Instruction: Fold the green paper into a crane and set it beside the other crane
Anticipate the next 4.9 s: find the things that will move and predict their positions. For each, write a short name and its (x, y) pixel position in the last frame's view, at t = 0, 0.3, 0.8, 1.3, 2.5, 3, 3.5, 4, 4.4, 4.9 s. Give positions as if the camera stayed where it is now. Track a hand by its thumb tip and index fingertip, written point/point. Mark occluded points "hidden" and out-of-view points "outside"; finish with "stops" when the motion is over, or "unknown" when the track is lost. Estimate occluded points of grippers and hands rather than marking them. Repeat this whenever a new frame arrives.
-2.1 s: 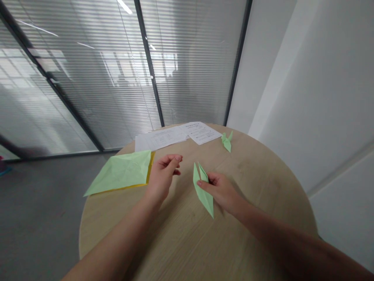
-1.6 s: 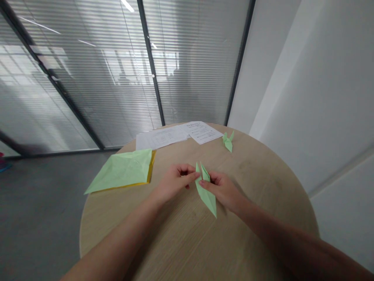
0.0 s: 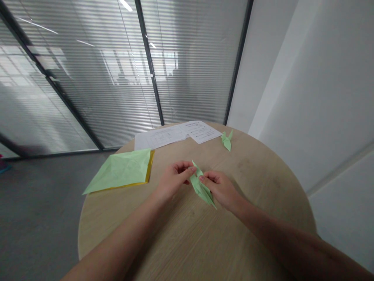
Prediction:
green paper crane: (201, 186) (198, 187) (205, 174) (200, 172) (202, 185) (202, 188) (202, 191) (208, 192) stops
left hand: (197, 168)/(194, 169) (197, 169)/(193, 173) (193, 165)/(192, 166) (199, 172)/(197, 178) (196, 171)/(197, 168) (193, 171)/(192, 168) (191, 172)/(191, 175) (194, 174)/(196, 178) (198, 175)/(200, 180) (197, 173)/(198, 177)
right hand: (198, 178)/(200, 186) (196, 181)/(199, 189) (205, 169)/(206, 178) (201, 172)/(199, 175) (197, 178)/(194, 182) (195, 182)/(196, 187) (194, 185)/(195, 185) (198, 178)/(198, 182) (200, 176)/(198, 179) (202, 173)/(201, 178)

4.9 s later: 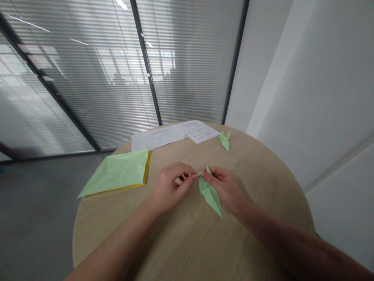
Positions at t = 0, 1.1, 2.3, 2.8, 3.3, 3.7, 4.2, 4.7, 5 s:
green paper crane: (209, 191) (202, 184) (200, 171) (196, 174) (195, 182) (197, 187) (198, 183) (198, 182) (194, 167)
left hand: (195, 174)/(197, 178) (193, 168)/(193, 168) (199, 173)/(194, 181) (195, 172)/(191, 177) (194, 181)/(189, 186) (196, 189)/(187, 195) (195, 187)/(189, 192) (194, 185)/(188, 190) (192, 171)/(188, 176)
right hand: (201, 174)/(200, 178) (197, 177)/(197, 179) (202, 172)/(205, 171) (202, 173)/(201, 165) (198, 184)/(207, 189) (201, 186)/(207, 191) (203, 184)/(208, 188) (204, 181)/(208, 185) (213, 158)/(211, 157)

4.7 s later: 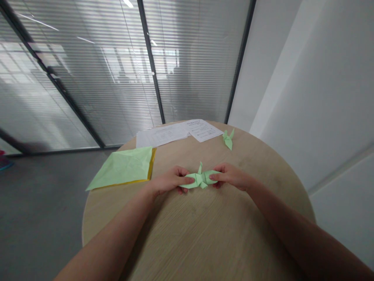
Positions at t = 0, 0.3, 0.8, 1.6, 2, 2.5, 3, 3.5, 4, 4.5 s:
green paper crane: (200, 179) (197, 165) (202, 169) (202, 174) (201, 173) (203, 172) (201, 171) (211, 161) (249, 143) (240, 139)
left hand: (197, 182)/(191, 186) (195, 168)/(191, 174) (194, 161)/(196, 176) (197, 170)/(196, 170) (196, 170)/(196, 170) (196, 172)/(199, 169) (195, 171)/(199, 166) (193, 170)/(196, 166) (198, 176)/(201, 173) (197, 177)/(200, 178)
right hand: (207, 178)/(211, 183) (216, 156)/(214, 156) (208, 166)/(207, 168) (205, 168)/(206, 173) (205, 167)/(205, 171) (205, 168)/(205, 170) (205, 169)/(205, 170) (217, 159)/(217, 160) (253, 142)/(251, 143) (242, 135)/(242, 135)

